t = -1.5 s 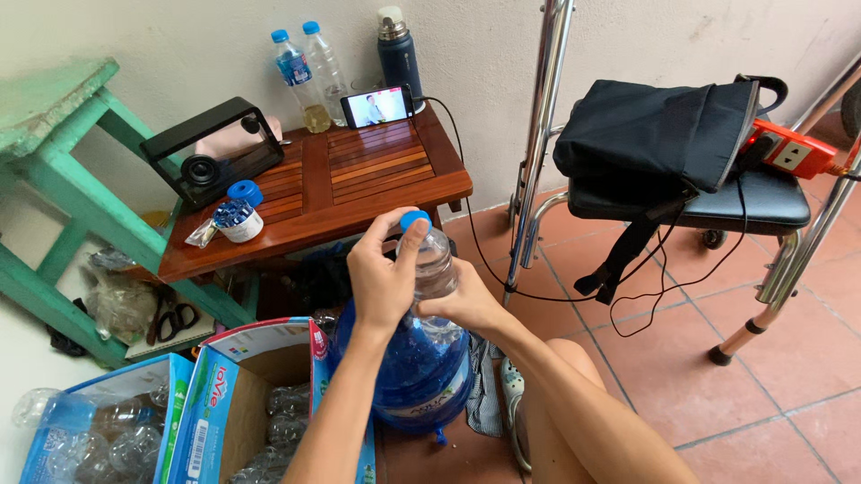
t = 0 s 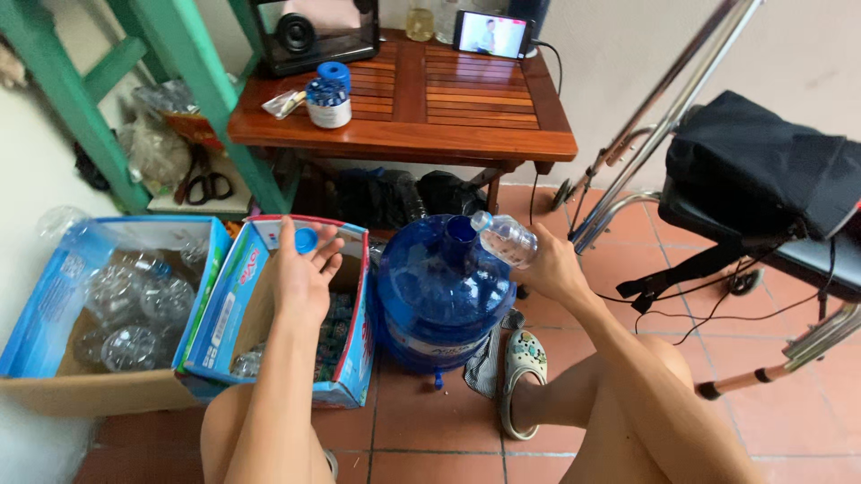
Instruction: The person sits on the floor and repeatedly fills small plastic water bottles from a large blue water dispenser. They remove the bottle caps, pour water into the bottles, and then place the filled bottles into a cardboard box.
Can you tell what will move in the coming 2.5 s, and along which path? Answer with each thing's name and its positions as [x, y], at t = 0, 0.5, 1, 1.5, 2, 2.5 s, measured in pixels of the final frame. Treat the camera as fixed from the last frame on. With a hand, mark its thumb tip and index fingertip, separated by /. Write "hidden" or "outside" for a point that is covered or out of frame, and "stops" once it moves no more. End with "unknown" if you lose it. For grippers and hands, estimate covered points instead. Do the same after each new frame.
small clear plastic bottle: [509, 241] [540, 230] [510, 185] [486, 177] stops
blue bottle cap: [305, 241] [310, 240] [320, 243] [338, 248] [346, 249] [348, 249]
left hand: [288, 217]/[319, 228] [291, 218]/[320, 229] [308, 221]/[332, 230] [326, 226]/[351, 236] [335, 228]/[360, 239] [333, 231]/[360, 240]
right hand: [503, 276]/[526, 238] [543, 256]/[536, 206] [521, 182]/[498, 193] [513, 206]/[468, 186] stops

